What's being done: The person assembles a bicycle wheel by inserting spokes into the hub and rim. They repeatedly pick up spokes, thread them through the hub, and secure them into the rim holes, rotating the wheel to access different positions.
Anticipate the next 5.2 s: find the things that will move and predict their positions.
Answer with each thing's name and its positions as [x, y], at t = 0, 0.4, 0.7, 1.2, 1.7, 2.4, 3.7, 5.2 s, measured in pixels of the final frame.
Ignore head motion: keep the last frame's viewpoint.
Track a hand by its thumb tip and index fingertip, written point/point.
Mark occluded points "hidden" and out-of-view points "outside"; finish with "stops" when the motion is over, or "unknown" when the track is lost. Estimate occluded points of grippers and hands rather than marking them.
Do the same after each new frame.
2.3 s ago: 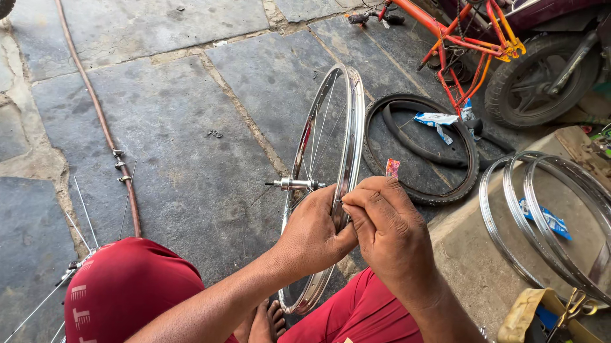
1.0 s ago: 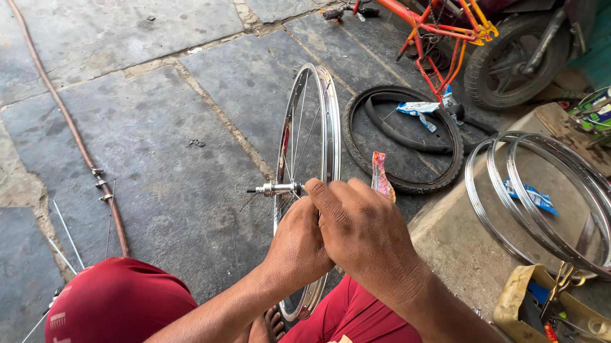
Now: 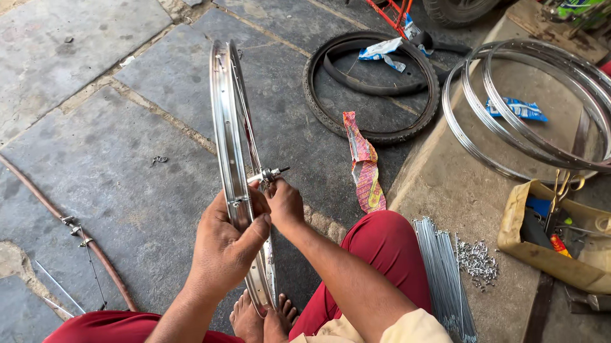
chrome bicycle wheel rim with hub and spokes: [244, 176] [237, 177] [220, 176] [208, 181] [226, 172] [246, 175] [236, 187] [221, 192]
left hand: [265, 217]/[261, 203] [254, 209]/[249, 199] [237, 203]/[239, 182] [219, 203]/[219, 179] [238, 249]/[221, 174] [271, 252]/[275, 250] [286, 223]/[269, 212] [281, 224]/[266, 197]
right hand: [263, 188]/[272, 188] [265, 207]/[275, 207] [264, 262]/[262, 270] [251, 271]/[244, 272] [254, 239]/[234, 244] [476, 269]/[479, 265] [260, 216]/[256, 205] [245, 226]/[217, 194]

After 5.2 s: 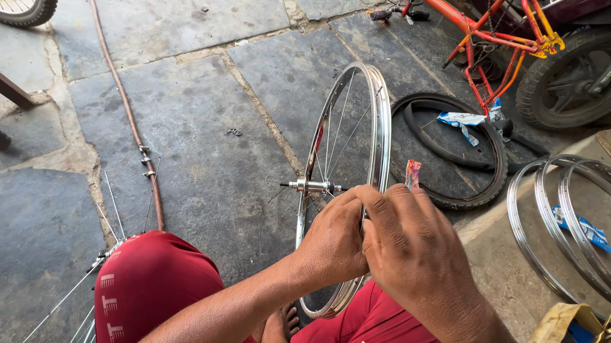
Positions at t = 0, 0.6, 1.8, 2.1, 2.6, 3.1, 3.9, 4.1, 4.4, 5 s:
chrome bicycle wheel rim with hub and spokes: [342, 188] [340, 187] [337, 170] [330, 163] [328, 180] [332, 174] [322, 166] [316, 155] [313, 180] [287, 181]
left hand: [387, 238]/[380, 209] [383, 238]/[378, 215] [358, 206]/[360, 201] [354, 202]/[353, 197] [338, 205]/[333, 187] [338, 203]/[337, 187] [330, 238]/[322, 165] [313, 267]/[318, 231] [317, 247]/[311, 232] [284, 290]/[284, 287]
right hand: [365, 226]/[363, 190] [365, 224]/[361, 191] [341, 187]/[344, 182] [316, 180]/[321, 178] [321, 215]/[325, 221] [316, 254]/[304, 258] [325, 238]/[310, 238] [329, 214]/[316, 217] [440, 280]/[443, 276] outside

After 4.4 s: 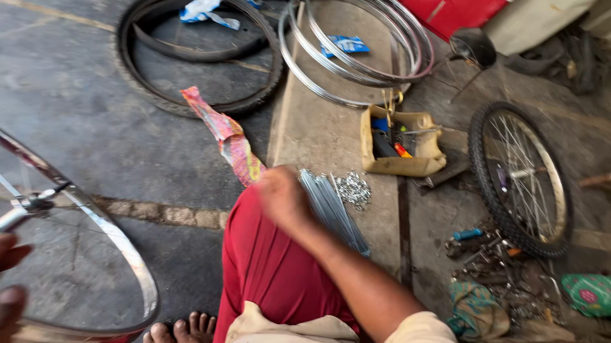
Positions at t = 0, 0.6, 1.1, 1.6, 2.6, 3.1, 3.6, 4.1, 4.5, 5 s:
chrome bicycle wheel rim with hub and spokes: [48, 224] [58, 233] [30, 233] outside outside outside outside outside outside outside
left hand: [138, 276]/[123, 265] [180, 314]/[181, 308] [112, 258]/[99, 245] [43, 297]/[31, 269] [92, 280]/[43, 260] [83, 282]/[35, 259] [68, 283]/[22, 268] [44, 290]/[23, 272] [19, 293]/[1, 267] outside
right hand: [266, 188]/[267, 182] [366, 209]/[368, 208] [202, 203]/[196, 194] outside outside outside outside [106, 234]/[108, 209] [95, 244]/[100, 226] [98, 287]/[111, 294]

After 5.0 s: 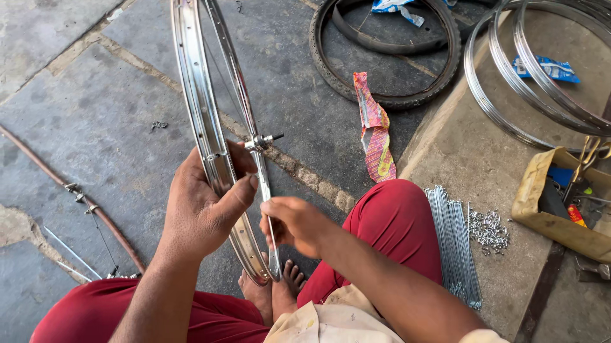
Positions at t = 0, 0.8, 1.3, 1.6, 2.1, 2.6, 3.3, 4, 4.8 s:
chrome bicycle wheel rim with hub and spokes: [227, 138] [207, 140] [206, 151] [212, 152] [222, 146] [234, 135] [221, 159] [238, 164] [213, 172]
left hand: [253, 182]/[245, 163] [232, 171]/[224, 141] [233, 168]/[222, 138] [235, 172]/[228, 142] [227, 186]/[198, 118] [235, 181]/[228, 156] [285, 244]/[295, 243] [279, 177]/[262, 168] [274, 181]/[263, 170]
right hand: [267, 206]/[269, 215] [264, 222]/[260, 235] [257, 231]/[250, 244] [252, 236]/[240, 244] [258, 205]/[246, 219] [384, 181]/[386, 182] [483, 255]/[489, 253] [299, 165]/[291, 156] [234, 173]/[257, 169]

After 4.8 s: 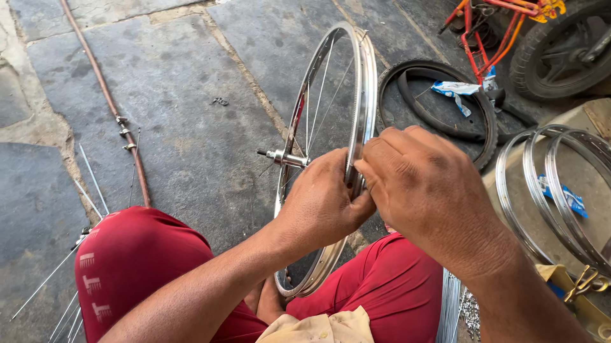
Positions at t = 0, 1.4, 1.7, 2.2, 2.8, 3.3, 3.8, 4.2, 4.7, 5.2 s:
chrome bicycle wheel rim with hub and spokes: [323, 160] [320, 159] [322, 159] [321, 160] [309, 143] [318, 144] [315, 143] [317, 145] [315, 144] [301, 142]
left hand: [376, 187]/[361, 175] [371, 192]/[352, 179] [375, 198]/[358, 181] [382, 205]/[370, 184] [331, 157]/[321, 145] [337, 170]/[325, 159] [333, 170]/[320, 158] [331, 174]/[322, 163] [330, 170]/[320, 159] [323, 160]/[325, 137]
right hand: [359, 167]/[378, 172] [356, 164]/[345, 140] [362, 168]/[349, 143] [324, 187]/[310, 183] [302, 174]/[295, 172] [298, 171]/[297, 169] [288, 185]/[305, 179] [284, 189]/[279, 190] [280, 217]/[287, 223] [302, 237]/[281, 237]

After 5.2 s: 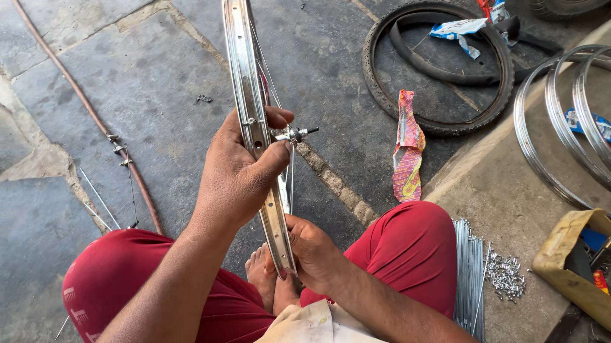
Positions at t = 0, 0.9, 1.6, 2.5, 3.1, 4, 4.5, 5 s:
chrome bicycle wheel rim with hub and spokes: [260, 133] [260, 137] [261, 127] [295, 135] [302, 151] hidden hidden hidden
small silver spoke nipple: hidden hidden hidden [507, 261] [336, 149] hidden hidden hidden
left hand: [279, 151]/[279, 124] [271, 124]/[259, 89] [301, 274]/[291, 250] [309, 155]/[306, 141] [349, 175]/[328, 153] unknown
right hand: [285, 232]/[267, 233] [290, 205]/[278, 222] [472, 236]/[475, 234] [499, 261]/[509, 267] [339, 158]/[337, 139] unknown

